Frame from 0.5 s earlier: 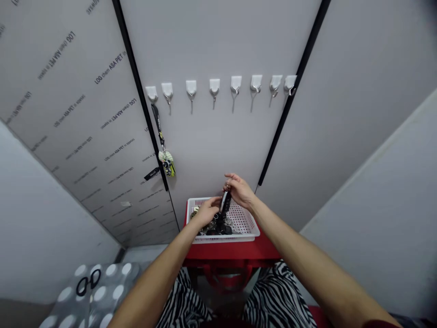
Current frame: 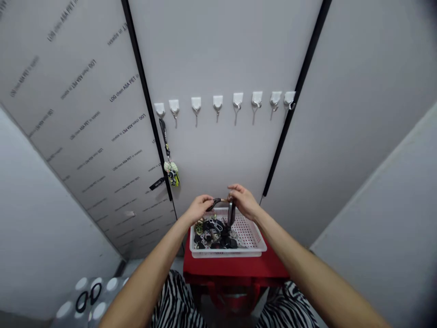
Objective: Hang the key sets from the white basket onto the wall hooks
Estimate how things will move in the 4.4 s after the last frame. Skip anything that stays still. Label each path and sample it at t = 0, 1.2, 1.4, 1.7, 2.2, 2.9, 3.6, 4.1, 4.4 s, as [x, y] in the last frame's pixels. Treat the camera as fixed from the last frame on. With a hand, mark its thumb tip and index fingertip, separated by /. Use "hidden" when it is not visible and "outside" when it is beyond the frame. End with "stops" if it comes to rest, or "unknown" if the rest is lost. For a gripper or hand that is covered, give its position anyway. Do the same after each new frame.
black fob with leather strap: [229, 208] [178, 158] [180, 154] stops
keys with silver clip: [217, 226] [217, 226] [217, 226] [217, 226] [216, 226] [217, 198] [199, 137] [198, 140] [198, 140]
left hand: [215, 204]/[218, 205] [171, 125]/[171, 121] [176, 140]/[176, 135] [204, 209]/[206, 204] [210, 229]/[213, 220] [216, 192]/[219, 194] [197, 125]/[201, 127] [201, 202]/[203, 196] [210, 232]/[214, 225]
right hand: [228, 194]/[228, 189] [174, 126]/[176, 129] [182, 138]/[183, 139] [215, 207]/[214, 207] [220, 230]/[218, 225] [214, 186]/[214, 187] [194, 115]/[198, 117] [218, 190]/[217, 188] [224, 232]/[222, 225]

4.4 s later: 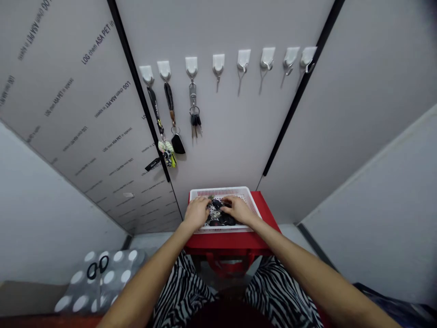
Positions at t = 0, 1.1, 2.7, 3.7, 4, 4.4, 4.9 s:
brass keys on large rings: [200, 205] [200, 205] [218, 198] [220, 148] [216, 110] [219, 113] [215, 108]
left hand: [208, 210]/[212, 204] [225, 222]/[228, 216] [216, 193]/[217, 196] [221, 134]/[222, 129] [214, 84]/[214, 79] [216, 125]/[218, 115] [220, 214]/[222, 205]
right hand: [222, 209]/[221, 203] [233, 198]/[232, 197] [231, 201]/[225, 202] [223, 125]/[220, 129] [220, 71]/[216, 79] [233, 105]/[232, 101] [235, 211]/[229, 205]

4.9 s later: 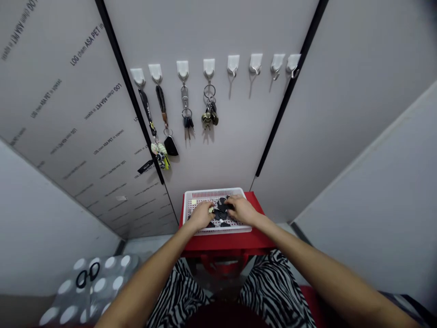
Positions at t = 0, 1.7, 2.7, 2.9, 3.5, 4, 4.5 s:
small bunch of black keys: [220, 210] [234, 88] [231, 98] stops
bunch of long black-headed keys: hidden [226, 205] [225, 205] [224, 206] [219, 206] [222, 187] [242, 135]
left hand: [213, 215]/[215, 206] [228, 93]/[232, 84] [218, 207]/[222, 202] [216, 210]/[220, 206] [214, 204]/[215, 203] [218, 182]/[223, 181] [227, 137]/[233, 135]
right hand: [229, 211]/[223, 206] [237, 74]/[232, 85] [235, 199]/[233, 200] [235, 202]/[233, 204] [231, 202]/[224, 201] [226, 184]/[226, 186] [249, 128]/[250, 133]

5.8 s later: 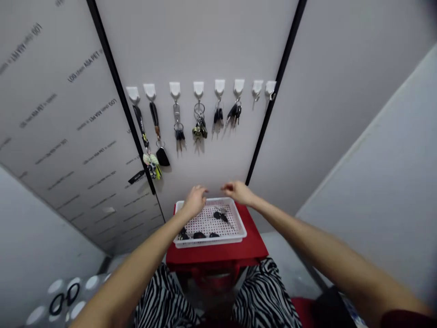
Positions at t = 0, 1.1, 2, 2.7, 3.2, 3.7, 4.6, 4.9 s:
keys with round black fob: [199, 235] [201, 226] [228, 166] [257, 105] [252, 115] stops
black and silver keys: [221, 216] [221, 216] [221, 216] [221, 216] [221, 216] [221, 217] [246, 171] [274, 126]
left hand: [204, 197]/[209, 193] [200, 233]/[199, 231] [227, 165]/[229, 163] [252, 112]/[252, 105] [216, 203]/[219, 199] [216, 220]/[218, 216] [240, 162]/[241, 161] [259, 131]/[264, 128]
right hand: [226, 191]/[221, 190] [220, 230]/[216, 225] [234, 162]/[235, 167] [262, 92]/[261, 99] [239, 182]/[234, 181] [225, 219]/[223, 218] [252, 166]/[248, 170] [280, 107]/[277, 111]

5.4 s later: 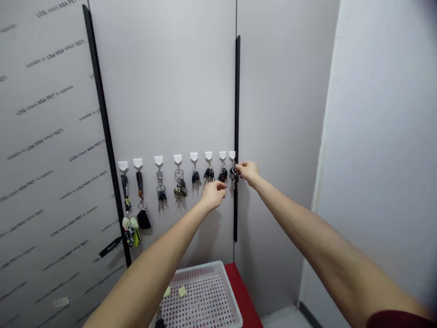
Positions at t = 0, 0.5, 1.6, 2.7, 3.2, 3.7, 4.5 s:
lanyard key set with green charms: [130, 225] [130, 225] [136, 204] [161, 210] [167, 244] [173, 278] hidden
black fob with leather strap: [142, 205] [142, 205] [143, 208] [165, 212] [184, 246] [205, 280] [199, 293]
keys with silver clip: [161, 191] [161, 191] [161, 191] [169, 154] [176, 199] [210, 273] [208, 289]
brass keys on large rings: [180, 186] [180, 186] [175, 186] [169, 179] [173, 203] [191, 291] [221, 300]
left hand: [224, 192]/[227, 188] [179, 220]/[166, 198] [142, 204]/[139, 201] [166, 192]/[163, 194] unknown
right hand: [236, 165]/[235, 167] [189, 223]/[193, 195] [173, 188]/[176, 182] [171, 155]/[169, 157] [177, 199]/[175, 197] [213, 279]/[208, 273] [219, 190]/[220, 182]

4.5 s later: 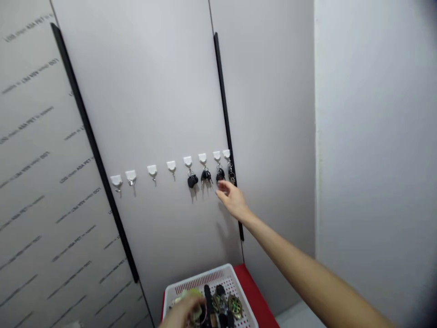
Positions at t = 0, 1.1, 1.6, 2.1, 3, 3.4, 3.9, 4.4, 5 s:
lanyard key set with green charms: hidden [189, 318] [189, 318] [189, 318] [189, 318] [189, 318] [192, 322] [196, 305] [181, 283]
small bunch of black keys: [193, 180] [194, 238] hidden hidden hidden hidden hidden hidden hidden
bunch of long black-headed keys: [206, 176] [204, 240] hidden hidden hidden hidden hidden hidden hidden
keys with round black fob: [221, 175] [221, 175] [220, 177] [220, 150] hidden hidden hidden hidden hidden
black and silver keys: [232, 175] [232, 175] [232, 173] [224, 143] hidden hidden hidden hidden hidden
right hand: [217, 193]/[217, 184] [208, 239]/[204, 244] [228, 175]/[231, 168] [226, 145]/[226, 150] [194, 195]/[191, 221] [192, 195]/[189, 221] [196, 316]/[196, 306] [195, 278]/[195, 286] [193, 285]/[192, 277]

